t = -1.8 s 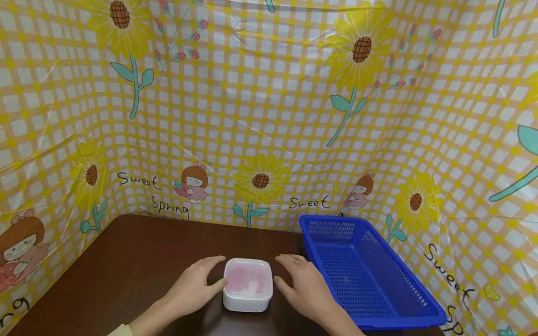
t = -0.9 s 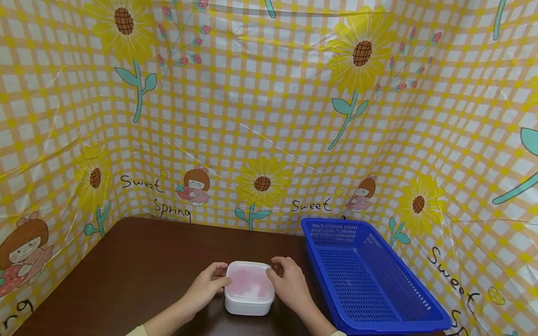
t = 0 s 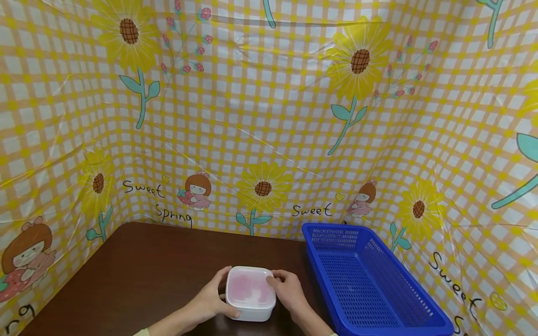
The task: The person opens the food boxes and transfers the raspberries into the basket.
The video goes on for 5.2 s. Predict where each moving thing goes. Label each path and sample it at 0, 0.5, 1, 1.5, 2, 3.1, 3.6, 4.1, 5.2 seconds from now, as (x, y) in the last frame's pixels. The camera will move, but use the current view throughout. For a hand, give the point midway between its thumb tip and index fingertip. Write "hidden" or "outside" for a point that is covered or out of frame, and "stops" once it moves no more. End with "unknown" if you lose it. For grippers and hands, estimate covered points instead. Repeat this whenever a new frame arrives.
translucent plastic box lid: (250, 287) (251, 287) (251, 286) (251, 286) (251, 286) (251, 285) (250, 284) (252, 281) (252, 260)
right hand: (282, 273) (281, 273) (282, 274) (282, 273) (282, 273) (282, 269) (283, 268) (284, 265) (283, 249)

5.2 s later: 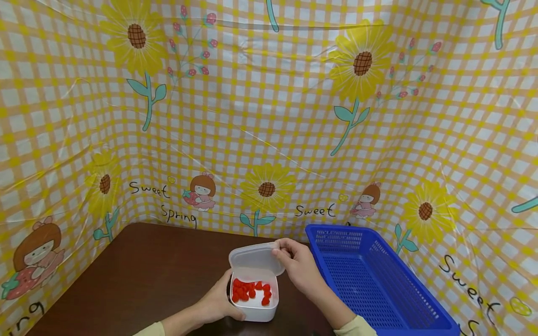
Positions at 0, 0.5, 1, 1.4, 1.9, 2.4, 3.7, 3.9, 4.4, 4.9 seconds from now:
translucent plastic box lid: (256, 259) (255, 244) (252, 248) (248, 249) (249, 255) (251, 257) stops
right hand: (286, 249) (281, 232) (275, 236) (274, 242) (281, 255) (285, 261) (277, 253) (276, 253) (273, 258) (264, 263)

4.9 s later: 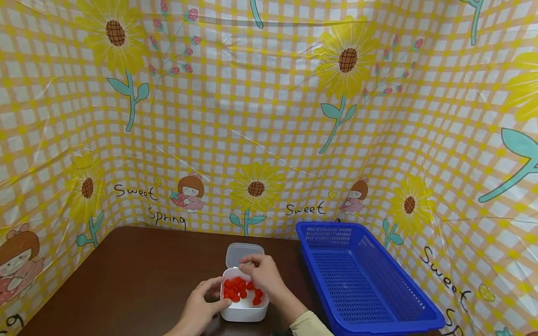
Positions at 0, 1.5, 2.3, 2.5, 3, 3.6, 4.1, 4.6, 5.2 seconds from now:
right hand: (254, 263) (244, 276) (243, 279) stops

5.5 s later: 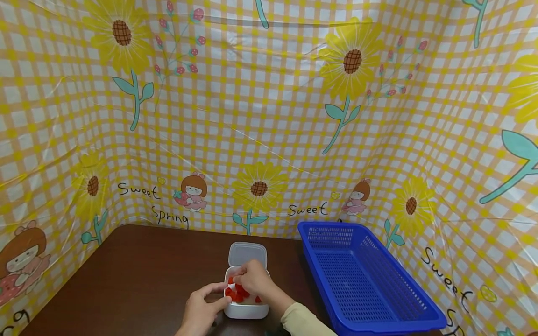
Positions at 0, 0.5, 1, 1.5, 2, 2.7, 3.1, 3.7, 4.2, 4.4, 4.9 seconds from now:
red raspberry: (231, 280) (239, 270) (253, 259) (273, 246) (298, 238) (323, 237) (329, 243) (336, 253) (325, 271) stops
right hand: (248, 278) (257, 268) (270, 258) (289, 245) (313, 235) (339, 237) (350, 243) (357, 251) (358, 251) (355, 247) (337, 240)

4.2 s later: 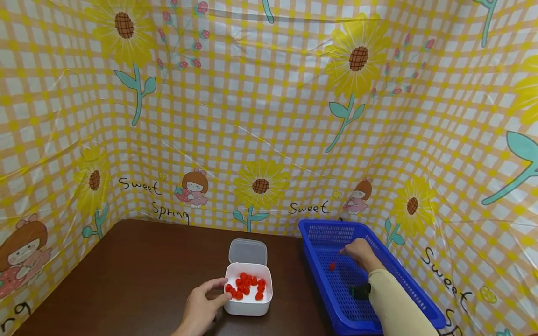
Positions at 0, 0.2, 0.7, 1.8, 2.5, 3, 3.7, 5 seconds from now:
right hand: (359, 250) (355, 246) (338, 238) (288, 247) (264, 262) (255, 268) (247, 278) (244, 286)

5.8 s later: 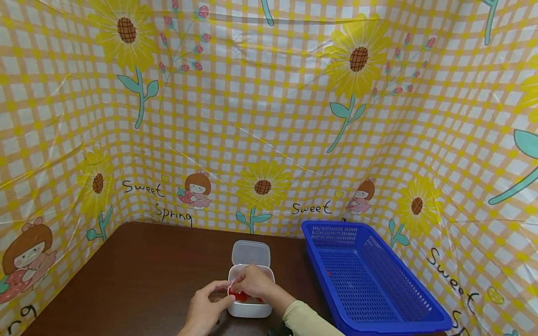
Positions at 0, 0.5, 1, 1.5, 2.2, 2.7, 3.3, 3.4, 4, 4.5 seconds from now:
red raspberry: (232, 290) (232, 290) (231, 289) (233, 283) (240, 272) (250, 260) (272, 243) (277, 241) (301, 233) (316, 233)
right hand: (246, 289) (246, 288) (246, 286) (249, 280) (256, 268) (266, 257) (287, 240) (291, 238) (314, 230) (331, 230)

